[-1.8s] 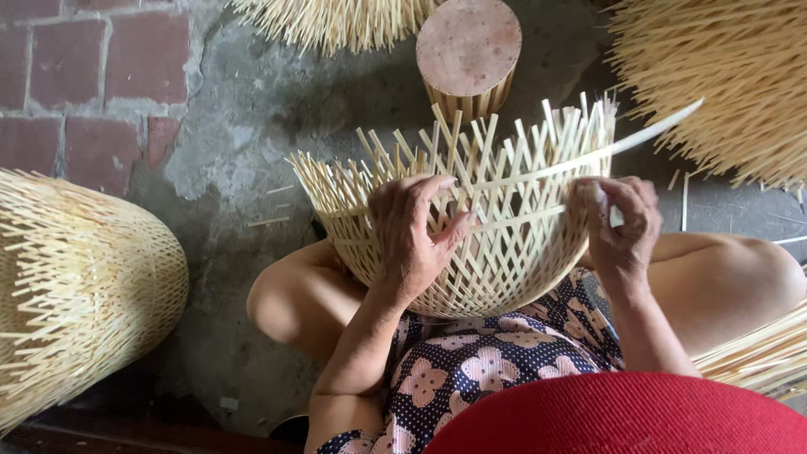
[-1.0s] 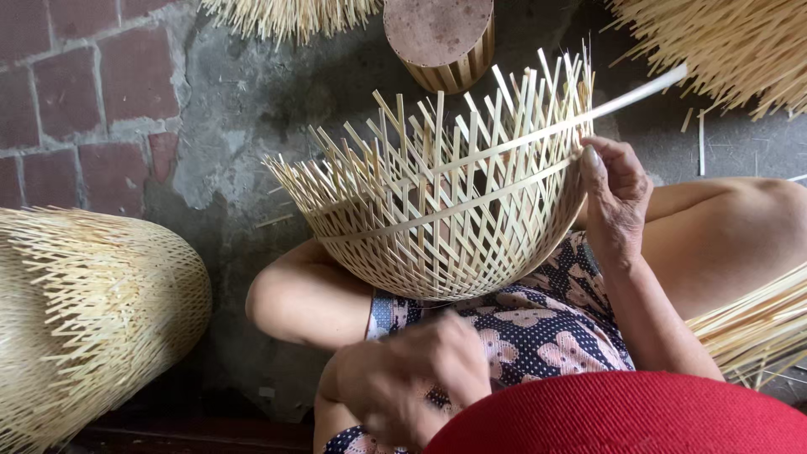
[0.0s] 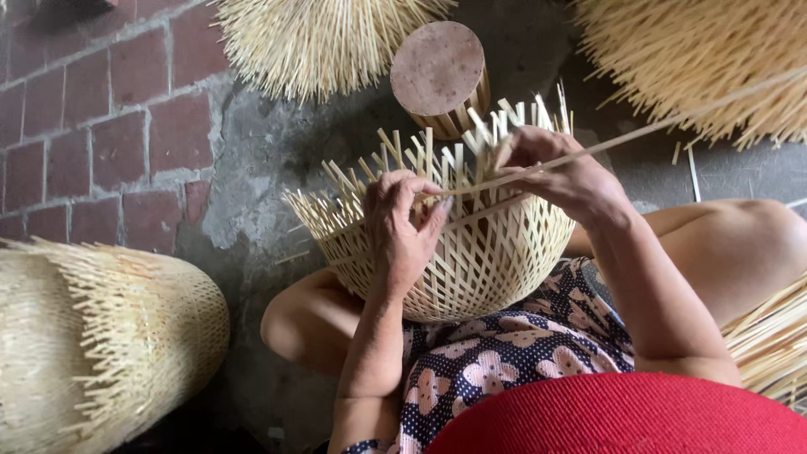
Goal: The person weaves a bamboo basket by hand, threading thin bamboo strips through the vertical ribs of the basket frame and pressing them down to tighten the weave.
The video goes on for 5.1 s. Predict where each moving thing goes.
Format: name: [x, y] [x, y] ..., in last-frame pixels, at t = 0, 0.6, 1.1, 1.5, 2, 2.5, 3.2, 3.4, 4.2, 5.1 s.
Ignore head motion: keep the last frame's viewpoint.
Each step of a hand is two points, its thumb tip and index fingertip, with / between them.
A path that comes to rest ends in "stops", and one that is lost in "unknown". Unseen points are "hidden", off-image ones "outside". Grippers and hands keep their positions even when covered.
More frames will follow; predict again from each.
partly woven open-lattice bamboo basket: [444, 227] [439, 231] [434, 232] [433, 231] [420, 235] [427, 236] [452, 226] stops
long thin bamboo weaving strip: [605, 145] [569, 152] [559, 116] [564, 167] [548, 147] [513, 172] [502, 180] stops
left hand: [448, 198]/[430, 192] [454, 207]/[432, 189] [455, 207]/[428, 190] [459, 215]/[430, 193] [432, 199]/[426, 186] [437, 198]/[423, 195] [429, 197]/[422, 195] [410, 192]/[401, 187] [423, 176]/[411, 158] [447, 182]/[435, 161]
right hand: [489, 180]/[488, 176] [479, 189]/[490, 188] [455, 193]/[463, 164] [451, 210]/[460, 176] [450, 202]/[458, 200] [497, 171]/[517, 167] [507, 180]/[524, 181] [501, 184]/[520, 182] stops

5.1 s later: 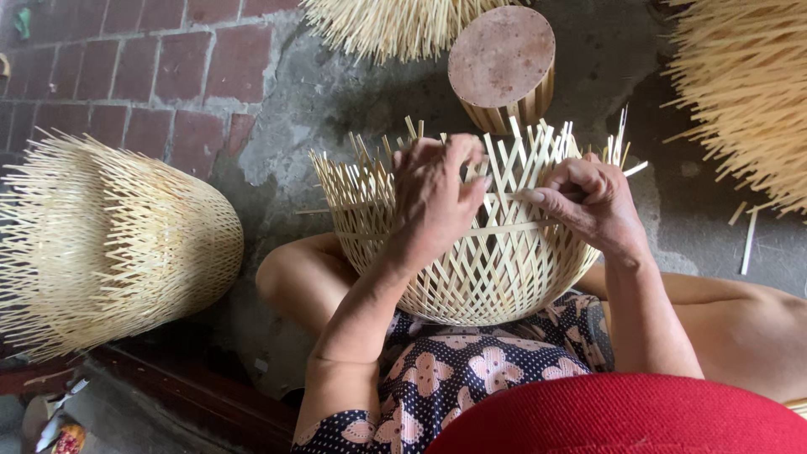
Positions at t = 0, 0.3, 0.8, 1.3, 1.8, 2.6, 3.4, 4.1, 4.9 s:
partly woven open-lattice bamboo basket: [469, 230] [471, 229] [468, 226] [465, 220] [484, 232] [463, 227] [481, 223] [491, 219] [484, 230]
long thin bamboo weaving strip: [532, 195] [533, 195] [530, 195] [534, 188] [574, 182] [661, 199] [670, 207] [597, 224] [593, 226]
left hand: [480, 180]/[472, 156] [501, 180]/[498, 151] [465, 249]/[434, 195] [471, 221]/[453, 171] [493, 195]/[495, 168] [510, 223]/[511, 193] [505, 220]/[506, 199] [505, 215]/[504, 199] [507, 222]/[510, 204]
right hand: [533, 196]/[549, 202] [534, 195]/[553, 203] [539, 196]/[551, 204] [530, 186]/[543, 193] [526, 191]/[537, 186] [554, 203]/[551, 177] [538, 202]/[546, 185] [538, 202]/[539, 175] [516, 210]/[525, 170]

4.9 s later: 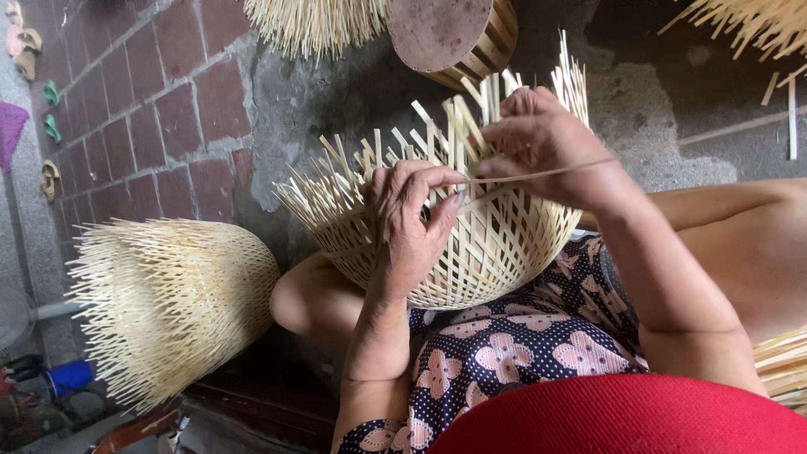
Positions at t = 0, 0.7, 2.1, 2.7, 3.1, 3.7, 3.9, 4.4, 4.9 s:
long thin bamboo weaving strip: [555, 172] [554, 188] [598, 117] [554, 143] [523, 151] [514, 156] [514, 156] [506, 160] [508, 161]
left hand: [465, 194]/[456, 178] [456, 198]/[454, 182] [456, 185]/[457, 167] [459, 173]/[449, 174] [402, 173]/[392, 163] [438, 171]/[422, 173] [435, 159]/[422, 146] [452, 154]/[426, 133] [462, 158]/[445, 154]
right hand: [474, 177]/[473, 130] [482, 151]/[489, 147] [474, 178]/[506, 150] [524, 144]/[529, 150] [521, 145]/[530, 149] [522, 149]/[528, 153] [521, 150]/[526, 153] [512, 155]/[520, 157] [511, 154]/[521, 158]

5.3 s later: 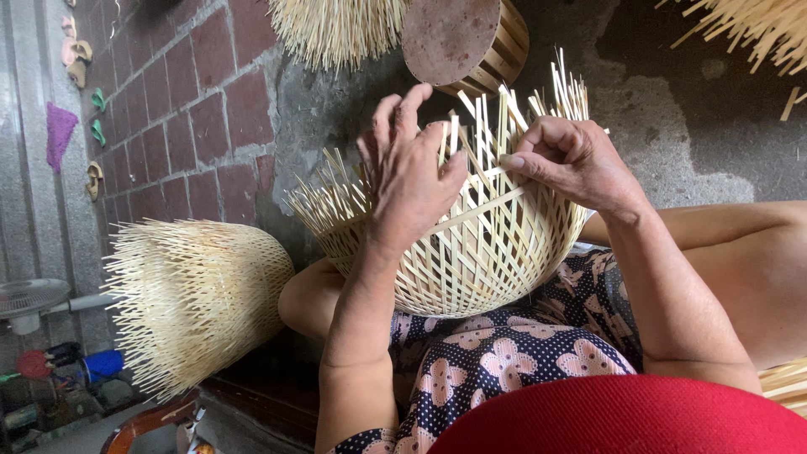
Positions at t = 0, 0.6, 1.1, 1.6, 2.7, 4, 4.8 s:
partly woven open-lattice bamboo basket: [449, 214] [457, 208] [445, 205] [423, 207] [479, 191] [457, 183] [461, 179]
long thin bamboo weaving strip: [508, 166] [521, 160] [499, 149] [487, 158] [585, 108] [593, 74] [596, 75]
left hand: [460, 156]/[447, 146] [483, 177]/[439, 113] [493, 193]/[459, 153] [389, 239]/[304, 204] [315, 220]/[317, 208] [451, 169]/[442, 153] [448, 168]/[441, 151]
right hand: [513, 160]/[523, 167] [526, 156]/[535, 158] [542, 144]/[551, 150] [557, 138]/[555, 140] [601, 98]/[598, 91] [508, 130]/[488, 106] [499, 131]/[494, 112]

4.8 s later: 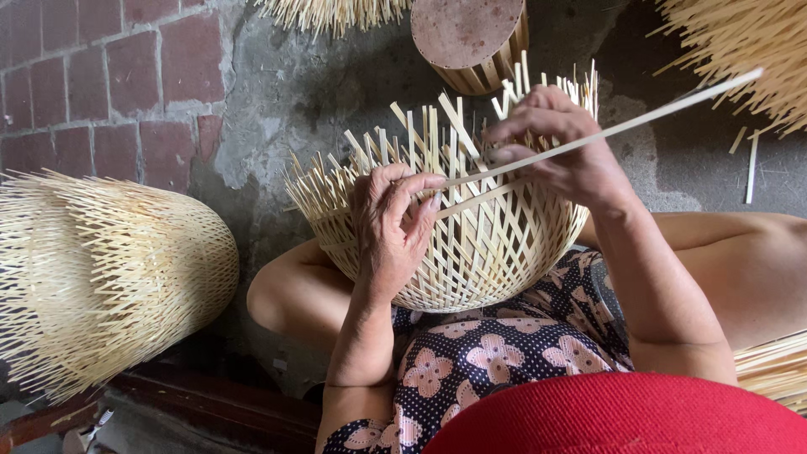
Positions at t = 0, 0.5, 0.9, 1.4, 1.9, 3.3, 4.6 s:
partly woven open-lattice bamboo basket: [451, 212] [482, 183] [469, 177] [452, 186] hidden [454, 233] [466, 229]
long thin bamboo weaving strip: [593, 137] [562, 128] [469, 104] [442, 109] hidden [616, 165] [621, 200]
short flat bamboo strip: [752, 168] [752, 168] [752, 168] [752, 168] [647, 154] [573, 155] [507, 182]
left hand: [440, 199]/[437, 183] [425, 188]/[427, 174] [390, 175]/[381, 166] [370, 184]/[354, 165] unknown
right hand: [493, 170]/[489, 151] outside [791, 210]/[793, 207] [761, 149]/[780, 129] [657, 155]/[658, 157] [579, 153]/[582, 151] [517, 186]/[521, 177]

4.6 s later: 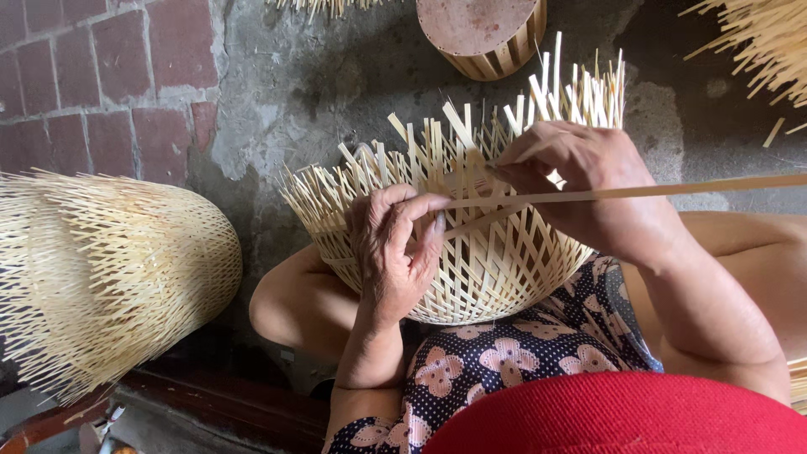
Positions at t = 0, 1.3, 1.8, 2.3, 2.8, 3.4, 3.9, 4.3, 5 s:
partly woven open-lattice bamboo basket: [460, 221] [465, 210] [463, 214] [462, 213] [463, 218] [458, 226] [451, 228] [444, 228] [442, 230]
long thin bamboo weaving strip: [624, 192] [635, 173] [627, 174] [630, 180] [629, 183] [631, 166] [628, 160] [628, 158] [607, 180]
short flat bamboo strip: [504, 170] [505, 142] [507, 137] [492, 145] [505, 146] [501, 134] [472, 154] [465, 157] [454, 138]
right hand: [514, 175]/[519, 165] [491, 183]/[483, 181] [495, 180]/[488, 178] [492, 186]/[488, 179] [492, 188]/[490, 182] [513, 174]/[521, 167] [504, 173]/[497, 157] [509, 174]/[507, 159] [468, 197]/[468, 162]

